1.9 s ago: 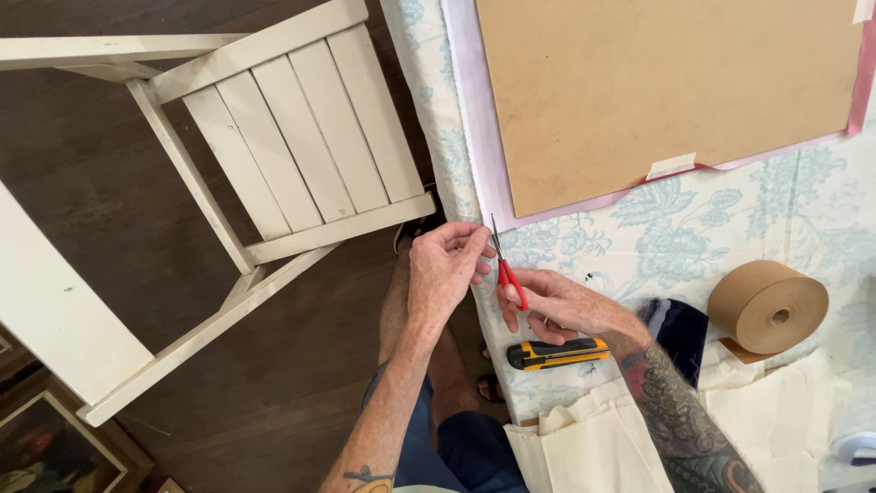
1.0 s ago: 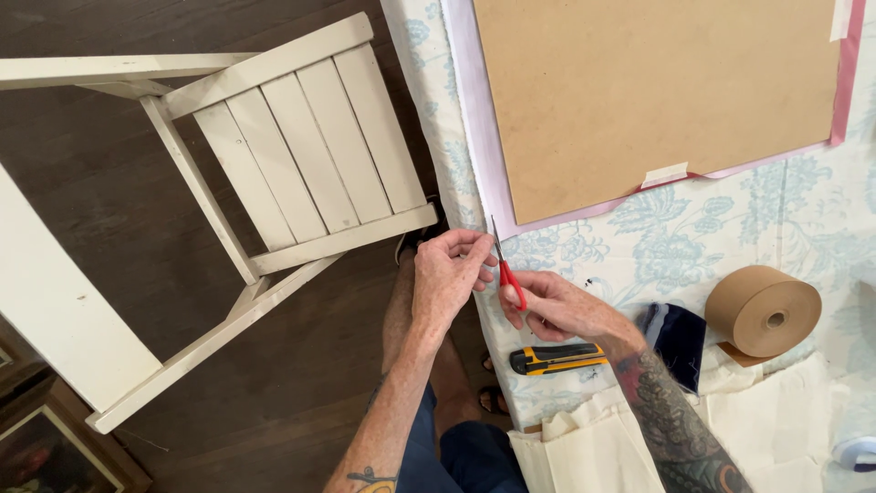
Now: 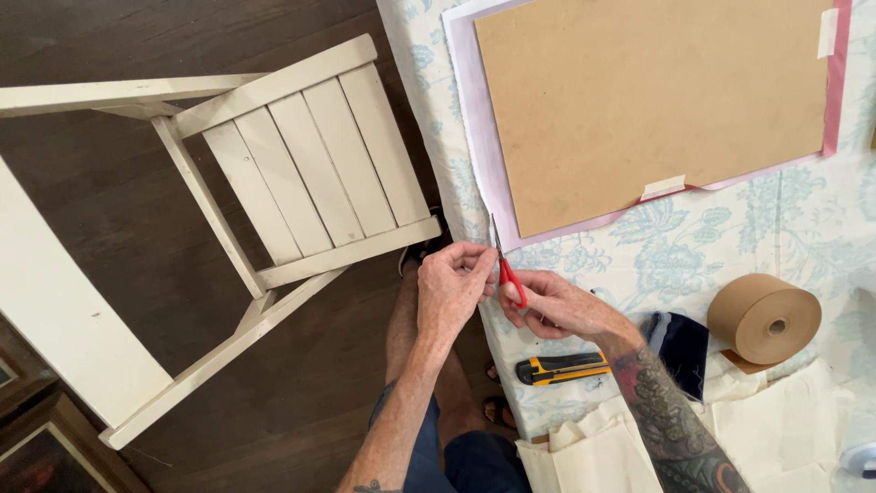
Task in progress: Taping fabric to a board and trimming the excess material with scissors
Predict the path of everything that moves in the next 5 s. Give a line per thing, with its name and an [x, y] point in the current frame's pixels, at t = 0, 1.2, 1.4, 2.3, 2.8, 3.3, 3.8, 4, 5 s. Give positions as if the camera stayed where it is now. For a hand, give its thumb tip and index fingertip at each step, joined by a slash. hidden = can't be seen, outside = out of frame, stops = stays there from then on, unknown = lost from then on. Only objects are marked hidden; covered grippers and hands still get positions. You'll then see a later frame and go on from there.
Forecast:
red-handled scissors: [505, 267] [506, 263] [506, 262] [502, 250] [500, 236] [499, 236] [497, 222] [497, 223] [495, 216]
left hand: [495, 255]/[495, 256] [489, 232]/[486, 228] [489, 222]/[487, 221] [488, 225]/[491, 226] [488, 225]/[491, 225] [487, 224]/[490, 223] [486, 224]/[490, 224] [485, 225]/[490, 223] [479, 183]/[479, 183]
right hand: [500, 281]/[503, 311] [505, 278]/[511, 307] [504, 279]/[512, 307] [501, 267]/[513, 292] [492, 250]/[504, 280] [498, 253]/[509, 279] [498, 238]/[506, 267] [497, 237]/[505, 266] [494, 231]/[505, 261]

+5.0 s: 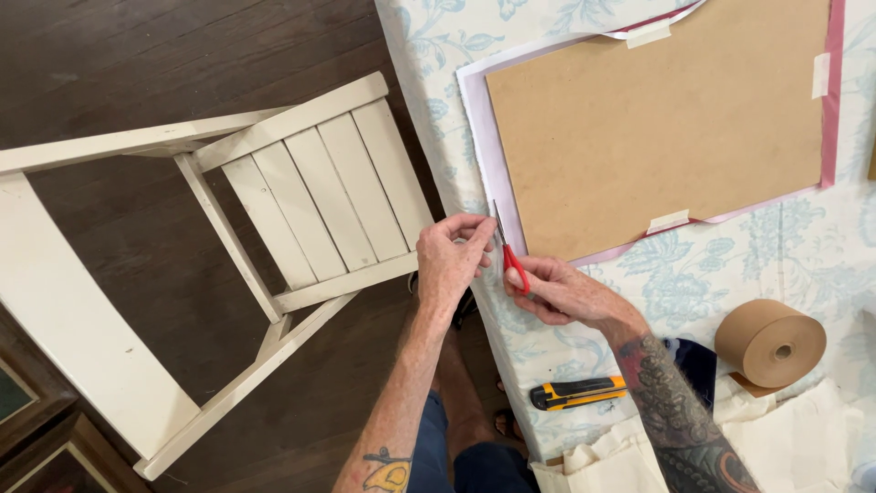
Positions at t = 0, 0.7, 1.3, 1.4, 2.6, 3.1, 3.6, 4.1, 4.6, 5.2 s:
red-handled scissors: [508, 253] [508, 250] [506, 236] [506, 235] [504, 224] [506, 223] [502, 212] [503, 204] [496, 197] [495, 194]
thin white fabric strip: [495, 246] [496, 246] [497, 234] [497, 233] [495, 218] [495, 215] [492, 208] [492, 203] [487, 203] [485, 196]
left hand: [493, 225]/[493, 223] [494, 226]/[494, 224] [495, 223]/[495, 222] [495, 224]/[495, 221] [494, 222]/[496, 220] [497, 223]/[498, 219] [497, 222]/[497, 220] [497, 222]/[497, 220] [474, 169]/[471, 170] [477, 157]/[478, 159]
right hand: [507, 269]/[519, 296] [504, 265]/[516, 293] [506, 253]/[520, 280] [505, 253]/[519, 280] [505, 240]/[519, 266] [505, 241]/[522, 265] [501, 227]/[517, 254] [502, 219]/[516, 247] [496, 213]/[510, 242] [491, 209]/[508, 239]

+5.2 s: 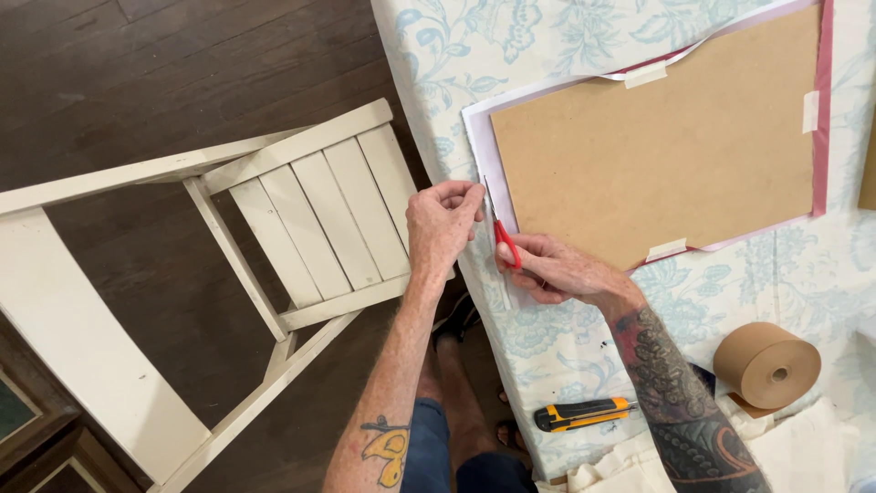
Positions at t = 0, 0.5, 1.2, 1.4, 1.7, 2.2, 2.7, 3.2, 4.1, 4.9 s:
red-handled scissors: [500, 229] [500, 229] [497, 219] [495, 218] [496, 218] [498, 217] [493, 206] [494, 204] [492, 191] [491, 177]
thin white fabric strip: [490, 230] [490, 227] [488, 223] [487, 222] [488, 222] [489, 218] [486, 212] stops
left hand: [482, 194]/[482, 194] [482, 194]/[483, 194] [483, 193]/[483, 193] [482, 192]/[482, 193] [477, 189]/[475, 187] [475, 167]/[476, 165] stops
right hand: [496, 243]/[512, 271] [498, 244]/[513, 269] [493, 233]/[509, 261] [493, 235]/[509, 261] [497, 236]/[506, 261] [496, 231]/[507, 259] [491, 219]/[503, 248] [493, 220]/[504, 246] [487, 203]/[502, 231] [483, 191]/[498, 219]

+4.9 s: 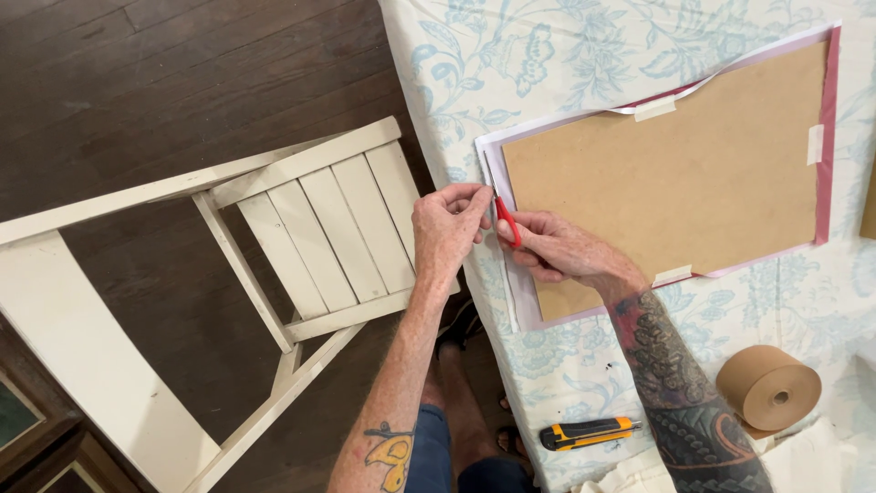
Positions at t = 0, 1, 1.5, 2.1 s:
thin white fabric strip: [493, 236] [492, 235] [493, 234] [460, 230]
left hand: [488, 195]/[489, 191] [488, 192]/[489, 190] [488, 193]/[490, 191] [463, 206]/[461, 204]
right hand: [494, 221]/[507, 247] [488, 206]/[503, 236] [485, 203]/[496, 232] [484, 245]/[487, 266]

